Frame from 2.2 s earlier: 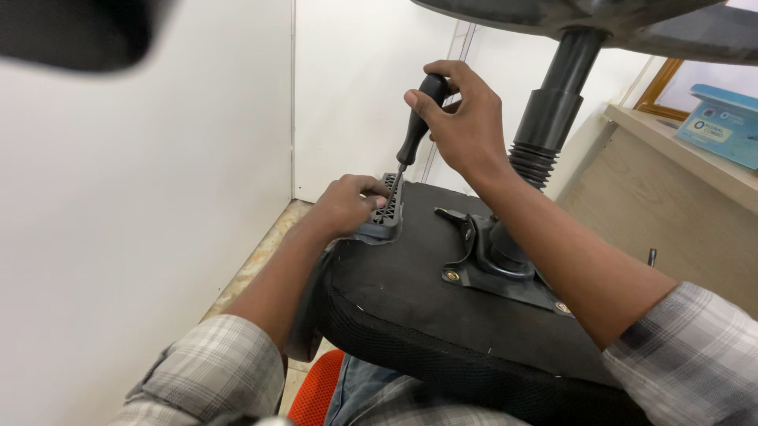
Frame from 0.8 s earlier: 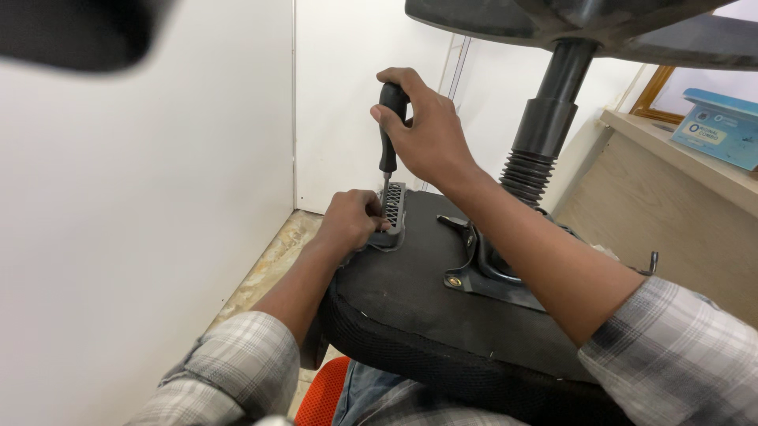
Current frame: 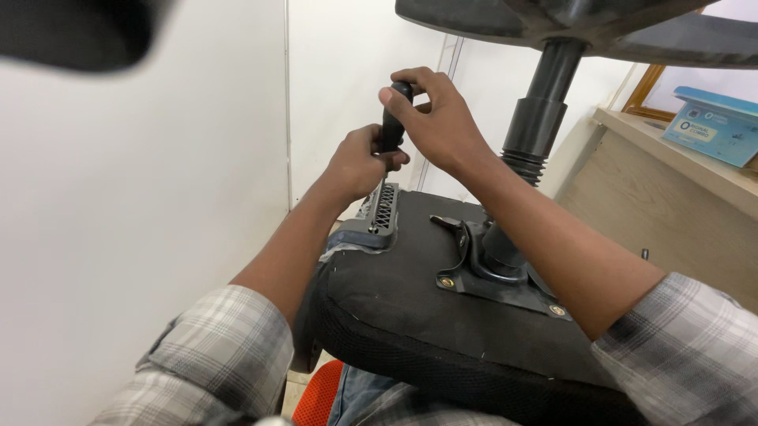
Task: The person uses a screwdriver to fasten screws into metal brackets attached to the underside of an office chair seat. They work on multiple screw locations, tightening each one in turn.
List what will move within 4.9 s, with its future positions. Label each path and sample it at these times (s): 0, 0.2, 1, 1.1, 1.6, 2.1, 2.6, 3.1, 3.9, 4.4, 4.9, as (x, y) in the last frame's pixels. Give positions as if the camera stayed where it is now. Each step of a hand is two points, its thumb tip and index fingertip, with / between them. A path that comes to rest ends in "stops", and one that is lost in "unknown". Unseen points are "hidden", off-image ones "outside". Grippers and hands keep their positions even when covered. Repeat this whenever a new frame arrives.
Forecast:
left hand: (394, 157)/(396, 146) (411, 165)/(391, 156) (380, 216)/(376, 209) (380, 216)/(377, 209) (384, 221)/(377, 213) (384, 221)/(379, 213) (381, 206)/(378, 209) (393, 156)/(394, 146) (409, 160)/(391, 144) (403, 144)/(389, 137) (403, 143)/(401, 131)

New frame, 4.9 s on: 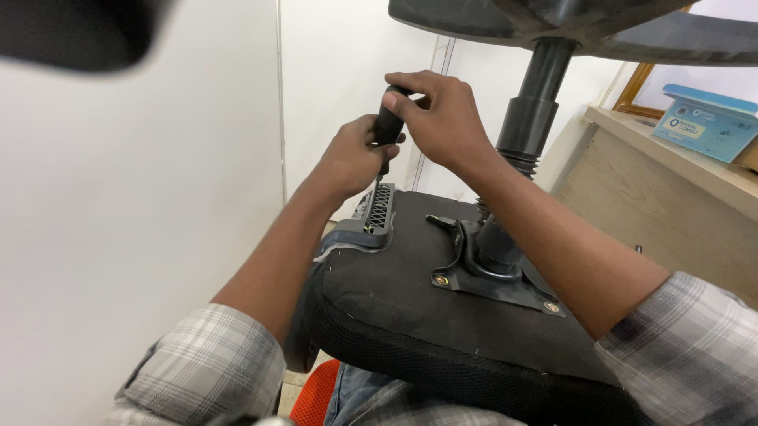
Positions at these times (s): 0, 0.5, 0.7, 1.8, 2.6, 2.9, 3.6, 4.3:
black-handled screwdriver: (383, 157) (383, 154) (382, 155) (396, 154) (395, 153) (392, 152) (387, 148) (401, 150)
left hand: (400, 144)/(398, 132) (397, 149)/(385, 137) (404, 143)/(390, 132) (393, 176)/(387, 159) (369, 228)/(368, 220) (375, 226)/(370, 222) (374, 224)/(369, 218) (354, 228)/(371, 226)
right hand: (388, 100)/(389, 83) (386, 98)/(385, 67) (382, 99)/(385, 75) (393, 111)/(401, 69) (393, 111)/(403, 73) (390, 109)/(406, 75) (383, 105)/(395, 69) (417, 104)/(419, 69)

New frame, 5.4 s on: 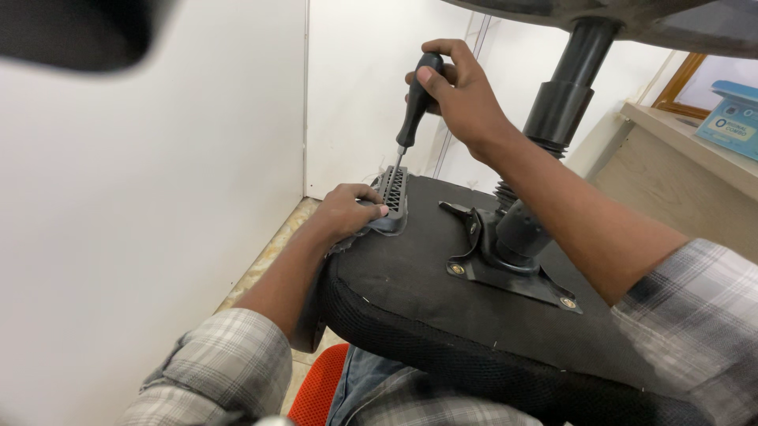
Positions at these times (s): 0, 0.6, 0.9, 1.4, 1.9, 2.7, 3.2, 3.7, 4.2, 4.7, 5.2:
black-handled screwdriver: (407, 131) (399, 128) (399, 130) (396, 135) (402, 131) (397, 145) (503, 145) (563, 174) (474, 175) (432, 135) (420, 141)
left hand: (387, 212)/(382, 206) (390, 210)/(379, 205) (389, 210)/(377, 208) (409, 130)/(411, 114) (416, 116)/(408, 107) (413, 137)/(399, 122) (393, 212)/(371, 211) (386, 208)/(380, 202) (396, 219)/(373, 198) (388, 212)/(379, 209) (381, 211)/(377, 200)
right hand: (422, 69)/(425, 46) (396, 73)/(411, 51) (398, 70)/(406, 47) (394, 68)/(408, 59) (400, 74)/(408, 48) (401, 96)/(402, 75) (536, 56)/(528, 45) (611, 91)/(601, 83) (505, 108)/(516, 90) (452, 96)/(484, 55) (428, 100)/(459, 61)

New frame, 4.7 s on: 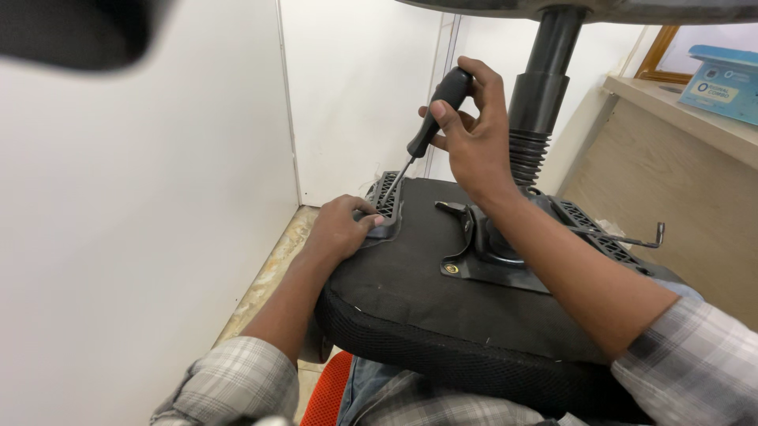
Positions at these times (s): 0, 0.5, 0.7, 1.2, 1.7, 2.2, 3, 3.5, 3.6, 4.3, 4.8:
black-handled screwdriver: (419, 143) (408, 150) (407, 146) (399, 143) (388, 138) (393, 147) (392, 147) (391, 150) (390, 150) (396, 157) (399, 156)
left hand: (384, 222)/(375, 219) (378, 221)/(373, 210) (372, 218)/(372, 210) (378, 218)/(373, 216) (387, 196)/(376, 178) (402, 118)/(385, 109) (408, 119)/(391, 105) (411, 126)/(394, 108) (408, 122)/(398, 108) (416, 127)/(396, 110) (406, 152)/(388, 138)
right hand: (435, 103)/(462, 60) (412, 110)/(439, 67) (409, 108)/(437, 65) (403, 96)/(418, 60) (390, 68)/(391, 49) (393, 82)/(396, 63) (396, 87)/(392, 66) (395, 89)/(393, 69) (394, 84)/(383, 63) (389, 103)/(390, 83) (395, 112)/(392, 73)

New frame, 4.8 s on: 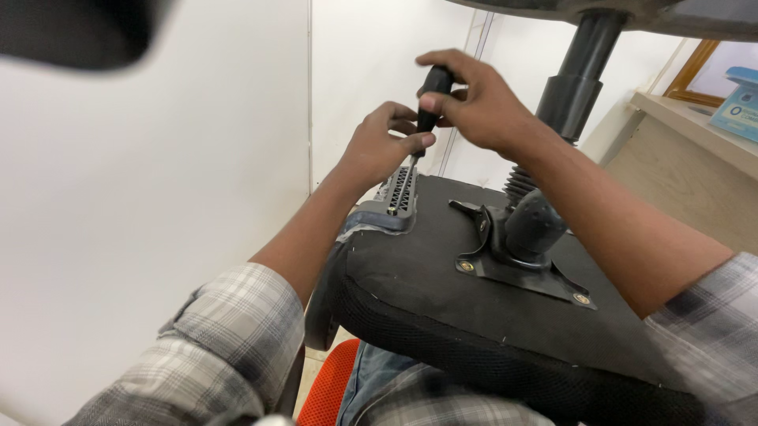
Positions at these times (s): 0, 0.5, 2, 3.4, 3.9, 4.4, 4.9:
black-handled screwdriver: (420, 142) (428, 136) (410, 126) (422, 134) (417, 136) (443, 141) (451, 140)
left hand: (427, 139)/(409, 124) (379, 204)/(387, 200) (431, 127)/(414, 111) (441, 124)/(420, 103) (442, 118)/(426, 107) (417, 207)/(381, 199) (420, 247)/(372, 214)
right hand: (422, 96)/(422, 56) (442, 89)/(447, 55) (431, 57)/(410, 36) (437, 72)/(438, 61) (418, 86)/(426, 63) (459, 90)/(470, 60) (473, 79)/(482, 57)

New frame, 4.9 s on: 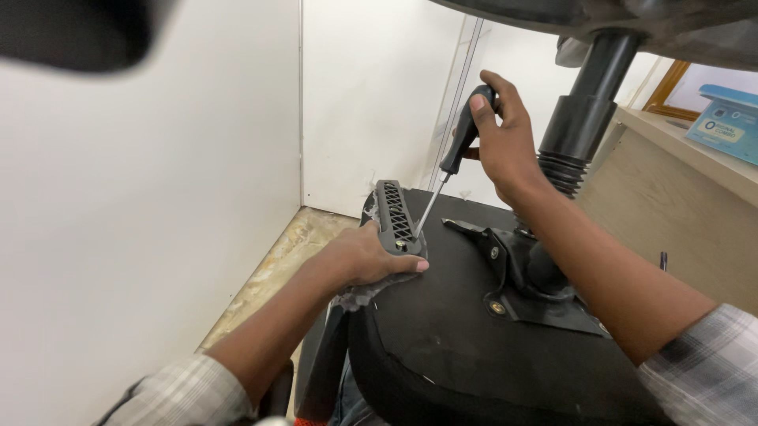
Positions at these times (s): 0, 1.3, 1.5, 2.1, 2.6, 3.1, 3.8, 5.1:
black-handled screwdriver: (452, 161) (429, 153) (419, 151) (405, 147) (420, 153) (423, 150) (417, 155) (398, 151)
left hand: (422, 272)/(369, 235) (402, 235)/(394, 230) (402, 235)/(393, 231) (394, 231)/(393, 231) (383, 231)/(390, 234) (381, 237)/(391, 236) (408, 174)/(389, 161) (403, 167)/(407, 167)
right hand: (477, 101)/(484, 77) (445, 93)/(462, 49) (420, 118)/(454, 64) (404, 187)/(395, 188) (411, 189)/(404, 190) (411, 187)/(406, 189) (397, 198)/(407, 193) (394, 196)/(391, 206)

